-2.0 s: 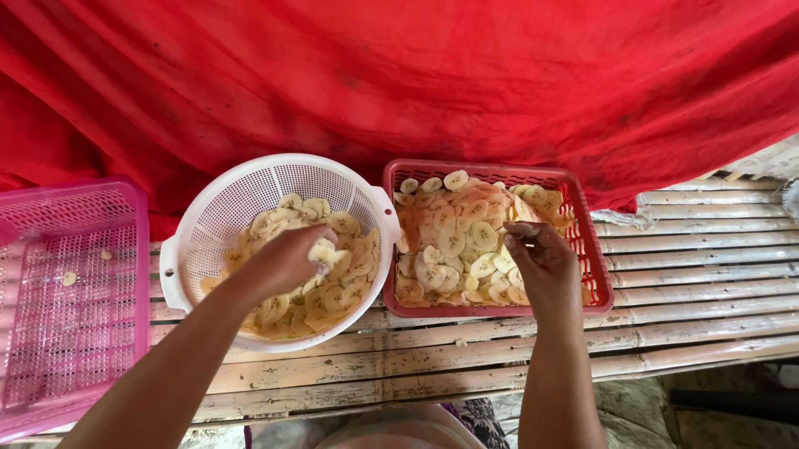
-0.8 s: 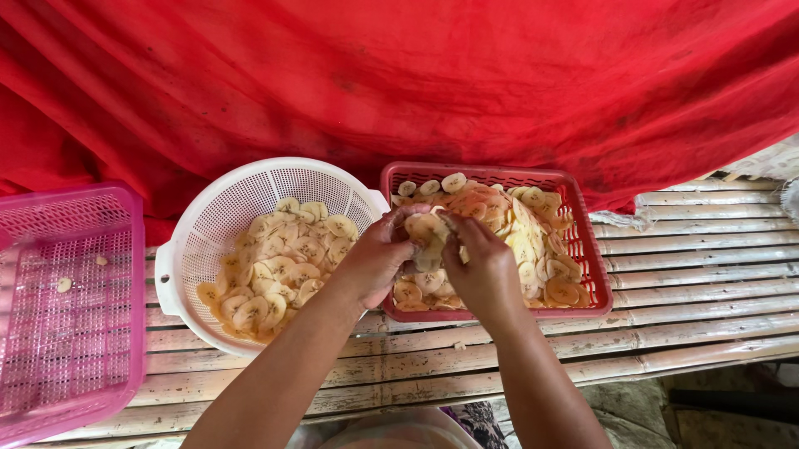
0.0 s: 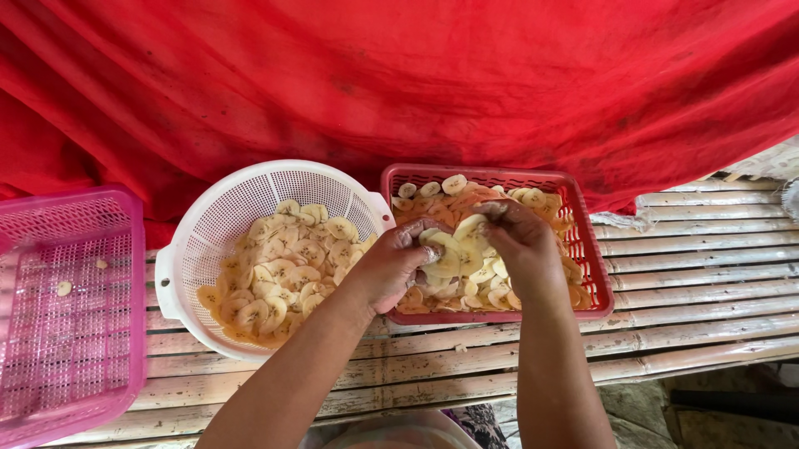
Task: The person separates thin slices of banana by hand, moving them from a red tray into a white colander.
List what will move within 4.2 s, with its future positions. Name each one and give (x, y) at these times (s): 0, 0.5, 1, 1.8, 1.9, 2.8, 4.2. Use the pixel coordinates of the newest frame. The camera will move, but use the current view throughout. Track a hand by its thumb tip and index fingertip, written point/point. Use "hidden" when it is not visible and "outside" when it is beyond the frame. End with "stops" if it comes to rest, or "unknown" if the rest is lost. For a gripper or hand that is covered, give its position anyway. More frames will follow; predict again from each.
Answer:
bunch of banana slices: (454, 251) (452, 239) (434, 229) (426, 231) (428, 237) (424, 235) (452, 260)
left hand: (436, 251)/(445, 230) (435, 230)/(449, 215) (418, 218)/(436, 201) (409, 228)/(423, 209) (404, 230)/(419, 211) (402, 225)/(418, 206) (447, 266)/(449, 230)
right hand: (485, 228)/(480, 210) (496, 229)/(492, 213) (529, 217)/(531, 205) (438, 250)/(438, 235) (455, 242)/(452, 232) (510, 230)/(525, 211) (461, 244)/(458, 227)

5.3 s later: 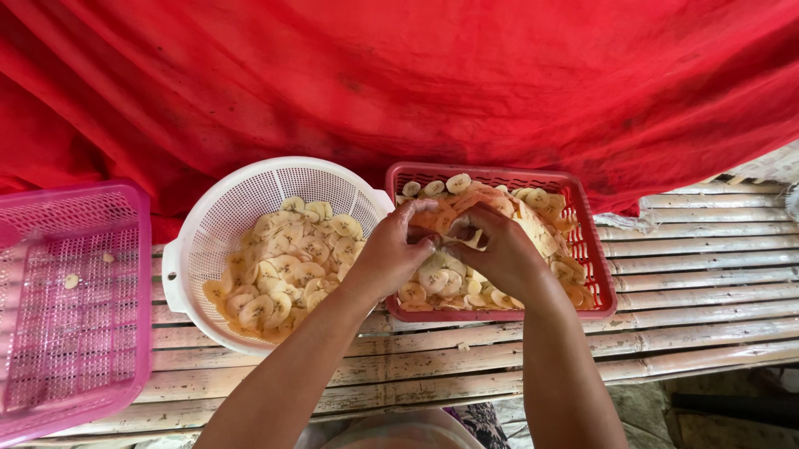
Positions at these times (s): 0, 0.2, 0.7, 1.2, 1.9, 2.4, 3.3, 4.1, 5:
bunch of banana slices: (446, 237) (426, 234) (412, 229) (407, 199) (420, 190) (429, 195) (412, 187) (416, 185) hidden
left hand: (435, 243)/(436, 209) (417, 225)/(419, 195) (410, 218)/(409, 184) (390, 202)/(382, 163) (409, 215)/(388, 155) (416, 207)/(390, 167) (417, 207)/(376, 151) (396, 187)/(390, 152) (352, 272)/(356, 236)
right hand: (450, 252)/(458, 226) (449, 234)/(452, 222) (429, 231)/(429, 206) (455, 217)/(458, 206) (422, 222)/(422, 199) (456, 210)/(450, 198) (465, 212)/(461, 206) (463, 209)/(458, 195) (480, 236)/(477, 223)

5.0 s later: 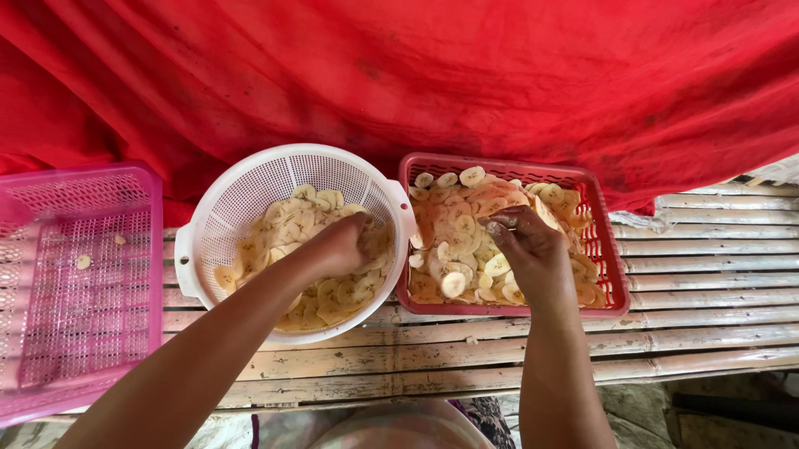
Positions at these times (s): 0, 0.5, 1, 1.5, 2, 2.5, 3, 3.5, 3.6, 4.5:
bunch of banana slices: hidden (373, 249) (380, 248) (376, 257) (359, 202) (376, 210) (366, 199) (373, 202) (372, 198) (383, 202)
left hand: (362, 263)/(366, 226) (369, 263)/(379, 228) (368, 263)/(390, 229) (367, 269)/(387, 256) (347, 199)/(359, 208) (379, 224)/(383, 214) (373, 215)/(378, 192) (368, 222)/(378, 190) (367, 225)/(379, 189) (386, 226)/(395, 208)
right hand: (494, 230)/(491, 217) (482, 237)/(477, 227) (467, 243)/(461, 233) (462, 244)/(455, 233) (383, 239)/(381, 213) (405, 223)/(400, 210) (466, 200)/(465, 176) (496, 209)/(497, 189) (502, 208)/(498, 197) (404, 233)/(407, 207)

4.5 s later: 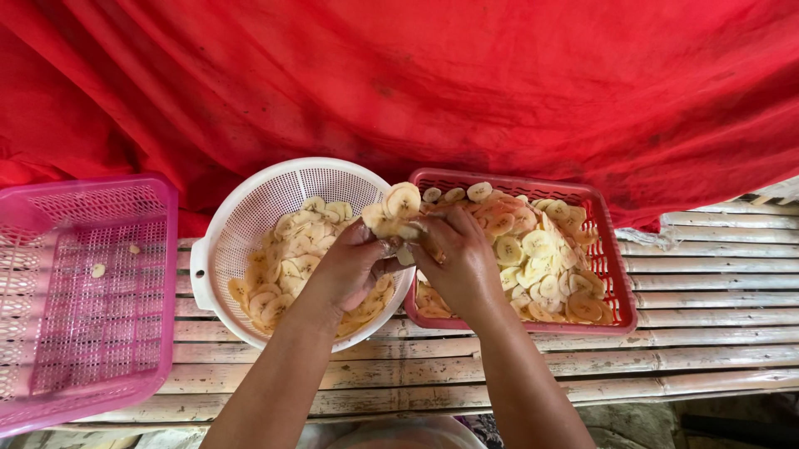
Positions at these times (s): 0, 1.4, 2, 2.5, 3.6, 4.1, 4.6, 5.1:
bunch of banana slices: (395, 215) (403, 245) (398, 243) (403, 249) (423, 275) (426, 293) (417, 249) (410, 241)
left hand: (397, 238)/(406, 220) (406, 249)/(412, 242) (399, 235)/(404, 231) (386, 218)/(413, 218) (418, 272)/(436, 258) (424, 288)/(440, 269) (405, 258)/(418, 214) (408, 259)/(404, 203)
right hand: (414, 246)/(418, 221) (435, 230)/(431, 214) (476, 206)/(476, 194) (478, 234)/(475, 221) (443, 243)/(439, 220) (437, 263)/(431, 237) (496, 239)/(497, 227) (433, 277)/(437, 255)

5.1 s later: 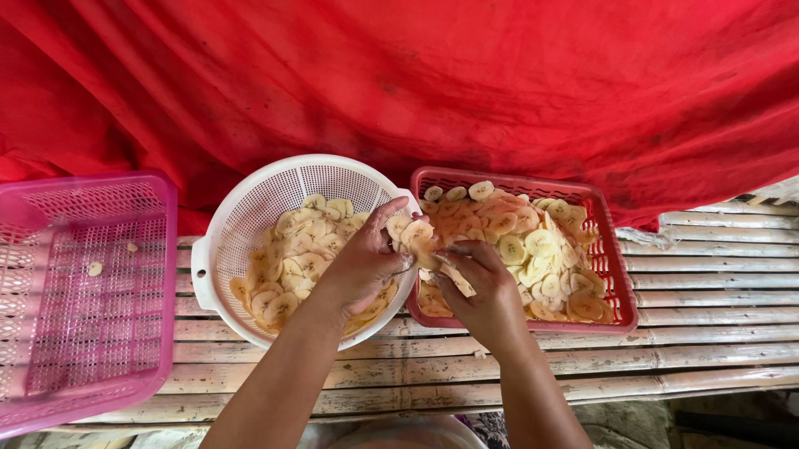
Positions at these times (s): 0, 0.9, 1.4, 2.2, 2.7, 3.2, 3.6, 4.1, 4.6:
bunch of banana slices: (415, 239) (409, 227) (417, 234) (424, 246) (428, 260) (429, 246) (447, 244) (459, 228) hidden
left hand: (413, 258)/(409, 202) (413, 246)/(396, 187) (410, 232)/(412, 196) (424, 259)/(426, 205) (434, 283)/(427, 204) (411, 249)/(402, 192) (423, 240)/(413, 182) (447, 224)/(449, 167) (351, 279)/(345, 261)
right hand: (438, 276)/(442, 253) (495, 231)/(492, 220) (461, 254)/(462, 234) (499, 237)/(499, 223) (428, 261)/(428, 245) (505, 235)/(504, 233) (468, 252)/(470, 232) (479, 243)/(479, 217) (512, 254)/(507, 243)

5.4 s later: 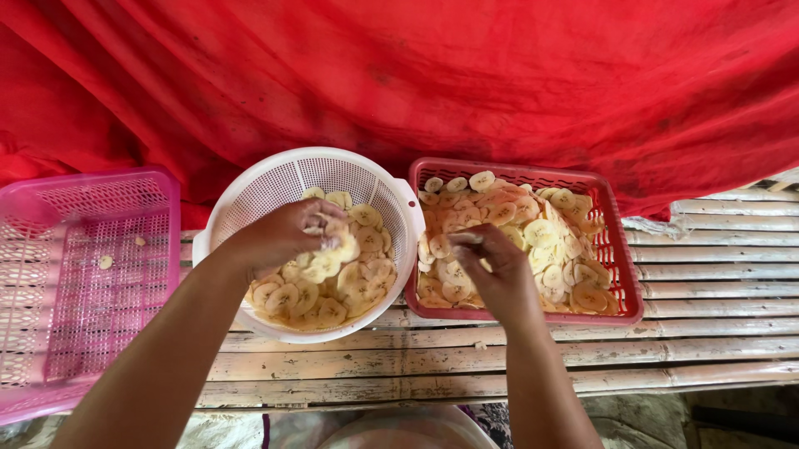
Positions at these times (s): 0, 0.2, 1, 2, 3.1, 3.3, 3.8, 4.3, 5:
bunch of banana slices: (328, 247) (349, 247) (421, 247) (470, 232) (445, 215) (455, 211) (446, 221) (451, 243) (439, 219)
left hand: (333, 242)/(343, 221) (351, 224)/(365, 210) (412, 242)/(427, 198) (460, 213)/(462, 204) (438, 209)/(444, 179) (445, 212)/(449, 188) (430, 230)/(437, 181) (445, 247)/(455, 197) (439, 214)/(426, 176)
right hand: (456, 252)/(451, 243) (403, 256)/(397, 237) (449, 230)/(443, 218) (505, 223)/(504, 209) (564, 206)/(564, 197) (490, 233)/(493, 214) (484, 238)/(486, 219) (471, 228)/(465, 215) (501, 241)/(505, 222)

